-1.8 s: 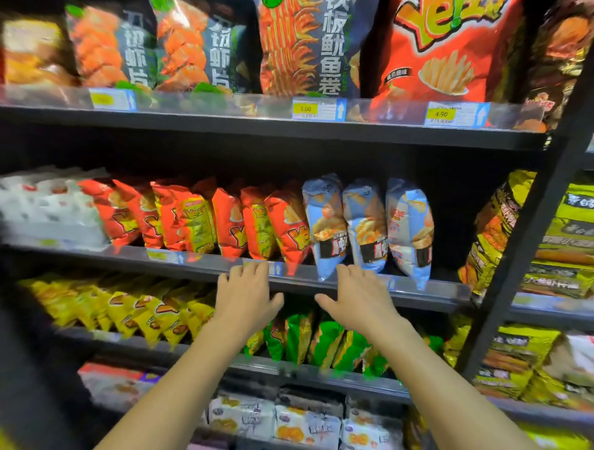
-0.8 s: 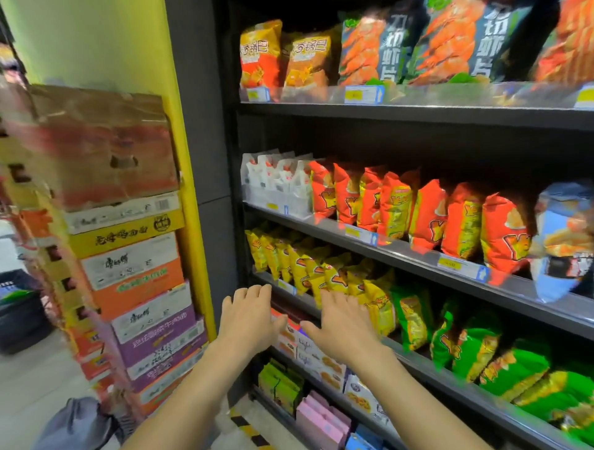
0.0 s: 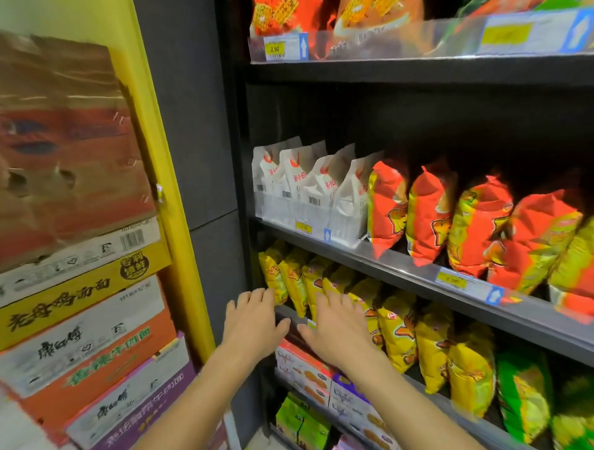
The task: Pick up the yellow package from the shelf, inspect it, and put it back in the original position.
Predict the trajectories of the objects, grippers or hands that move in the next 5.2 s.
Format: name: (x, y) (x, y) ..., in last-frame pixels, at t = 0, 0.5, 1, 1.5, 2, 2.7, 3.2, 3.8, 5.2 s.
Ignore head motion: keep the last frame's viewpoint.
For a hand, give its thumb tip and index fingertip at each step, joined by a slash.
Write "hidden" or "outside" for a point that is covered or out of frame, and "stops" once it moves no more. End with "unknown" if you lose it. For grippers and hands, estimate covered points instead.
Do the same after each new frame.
yellow potato-stick snack bag: (274, 273) (274, 273) (274, 273) (273, 259) (280, 263) (286, 280) (284, 302) (287, 334) (273, 342)
yellow potato-stick snack bag: (296, 280) (296, 280) (296, 280) (290, 281) (298, 282) (304, 284) (298, 269) (281, 273) (281, 273)
left hand: (289, 313)/(273, 283) (292, 275)/(278, 255) (281, 271)/(268, 249) (279, 269)/(265, 246) (279, 270)/(266, 254) (276, 262)/(273, 253) (262, 271)/(256, 267) (255, 288)/(256, 283) (253, 338)/(269, 342)
right hand: (298, 322)/(318, 293) (296, 283)/(306, 258) (287, 278)/(291, 256) (285, 278)/(288, 256) (297, 276)/(301, 262) (304, 275)/(310, 279) (301, 275)/(307, 265) (286, 302)/(284, 306) (320, 323)/(304, 328)

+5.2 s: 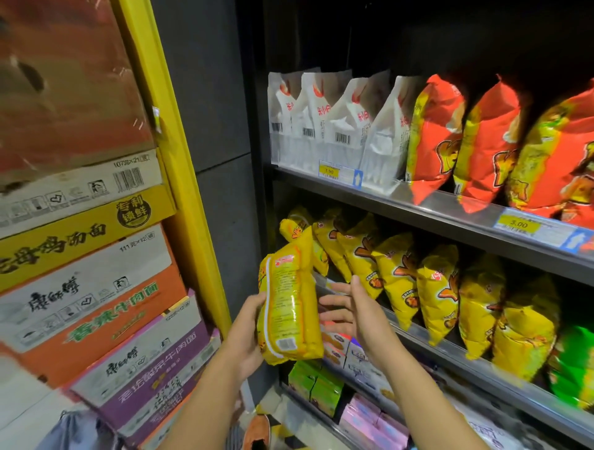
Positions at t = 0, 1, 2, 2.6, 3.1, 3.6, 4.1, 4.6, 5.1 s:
yellow potato-stick snack bag: (291, 302) (342, 303) (318, 303) (324, 283) (288, 291) (297, 294) (283, 276) (261, 244) (268, 234)
yellow potato-stick snack bag: (301, 234) (301, 234) (301, 234) (301, 234) (301, 234) (301, 234) (301, 234) (294, 226) (298, 220)
left hand: (273, 293)/(290, 298) (260, 281)/(280, 275) (300, 279)/(297, 286) (295, 275)/(280, 267) (304, 287)/(285, 275) (297, 297)/(292, 283) (291, 284)/(272, 271) (270, 253)/(245, 243) (278, 249)/(250, 234)
right hand: (352, 275)/(329, 284) (355, 307)/(331, 295) (325, 278)/(314, 285) (318, 273)/(329, 261) (324, 282)/(316, 267) (322, 292)/(310, 287) (308, 283)/(309, 267) (288, 243)/(296, 216) (294, 235)/(292, 211)

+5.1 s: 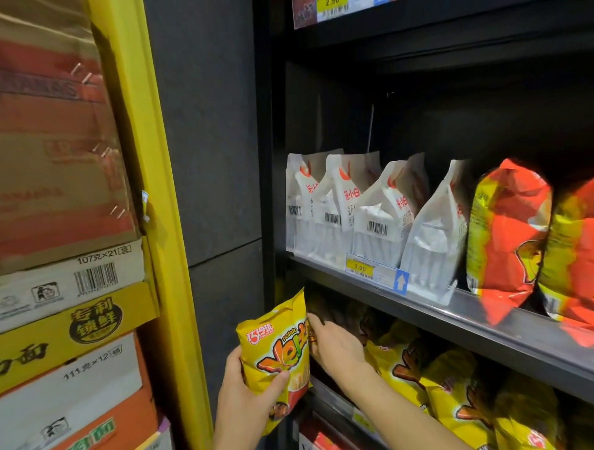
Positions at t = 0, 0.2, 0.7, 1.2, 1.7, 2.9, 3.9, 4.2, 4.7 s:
yellow potato-stick snack bag: (277, 358) (282, 363) (305, 374) (346, 351) (336, 333) (330, 355) stops
yellow potato-stick snack bag: (315, 315) (316, 323) (336, 351) (373, 367) (368, 361) (343, 341) outside outside outside
left hand: (290, 369)/(253, 343) (292, 367)/(255, 342) (301, 368)/(266, 344) (334, 352)/(300, 330) (336, 338)/(308, 321) (368, 372)/(320, 333) (362, 449)/(329, 383) (291, 403)/(302, 373) (315, 421)/(327, 416)
right hand: (311, 338)/(308, 305) (312, 340)/(309, 309) (334, 332)/(328, 316) (372, 348)/(373, 334) (367, 349)/(372, 336) (348, 358)/(349, 327) (378, 421)/(362, 402) (408, 418)/(382, 405) (408, 413)/(374, 408)

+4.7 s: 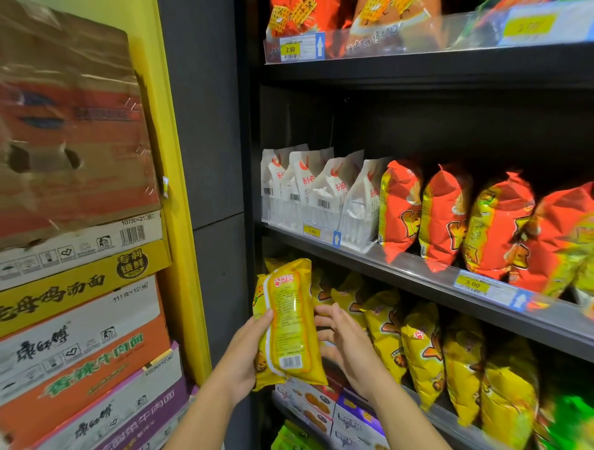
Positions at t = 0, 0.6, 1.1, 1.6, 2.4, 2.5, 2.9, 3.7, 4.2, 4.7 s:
yellow potato-stick snack bag: (289, 325) (302, 330) (334, 321) (311, 329) (306, 323) (307, 322) (312, 315) (293, 323) (285, 312) (276, 293)
left hand: (276, 313)/(285, 317) (296, 322)/(286, 309) (251, 295)/(275, 296) (303, 347)/(291, 304) (291, 296)/(296, 310) (291, 293)/(301, 309) (295, 299)/(283, 292) (294, 326)/(284, 312) (290, 327)/(273, 311) (286, 307)/(262, 286)
right hand: (327, 305)/(312, 309) (313, 317)/(309, 310) (353, 307)/(326, 312) (303, 350)/(319, 313) (315, 308)/(303, 313) (314, 303)/(304, 310) (305, 304)/(315, 288) (303, 329)/(304, 315) (296, 326)/(305, 310) (303, 299)/(311, 272)

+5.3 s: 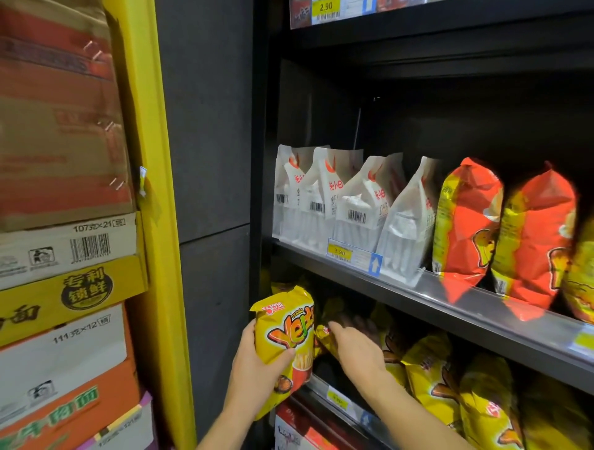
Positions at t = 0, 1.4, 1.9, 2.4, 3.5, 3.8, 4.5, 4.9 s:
yellow potato-stick snack bag: (285, 345) (344, 329) (357, 331) stops
yellow potato-stick snack bag: (328, 332) (377, 355) (355, 339) (344, 374) (386, 440) outside outside (383, 447)
left hand: (295, 346)/(265, 317) (344, 346)/(308, 319) (357, 374)/(309, 336) (364, 384)/(320, 338) (331, 399)/(316, 365) (359, 415)/(343, 387) (361, 433)/(329, 384) outside/(336, 405)
right hand: (343, 338)/(327, 315) (390, 339)/(388, 338) (363, 346)/(362, 330) (344, 363)/(347, 346) (403, 414)/(384, 403) (386, 408)/(378, 391) (368, 448)/(370, 404) outside/(390, 404)

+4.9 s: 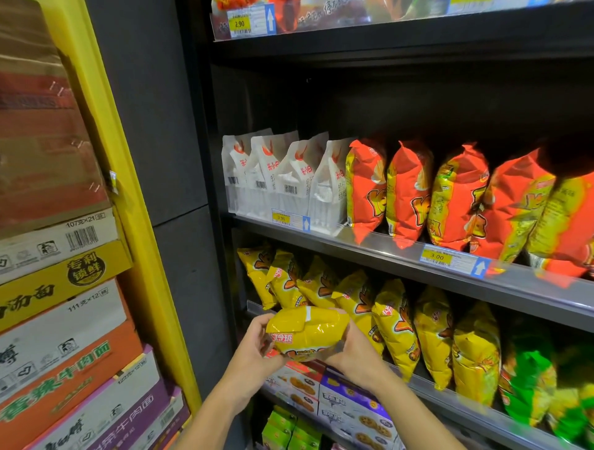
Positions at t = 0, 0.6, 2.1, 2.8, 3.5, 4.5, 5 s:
yellow potato-stick snack bag: (306, 333) (307, 325) (302, 330) (268, 320) (271, 305) (312, 276) (316, 284)
yellow potato-stick snack bag: (318, 283) (318, 283) (318, 283) (313, 282) (308, 280) (344, 301) (344, 302)
left hand: (291, 362)/(284, 321) (271, 312)/(281, 305) (302, 331)/(289, 310) (274, 311)/(247, 295) (275, 295)/(251, 279) (325, 283)/(293, 266) (327, 297)/(299, 281)
right hand: (306, 356)/(318, 314) (322, 311)/(313, 313) (319, 319)/(314, 314) (300, 309)/(308, 281) (307, 293)/(311, 285) (350, 319)/(359, 310) (351, 312)/(360, 305)

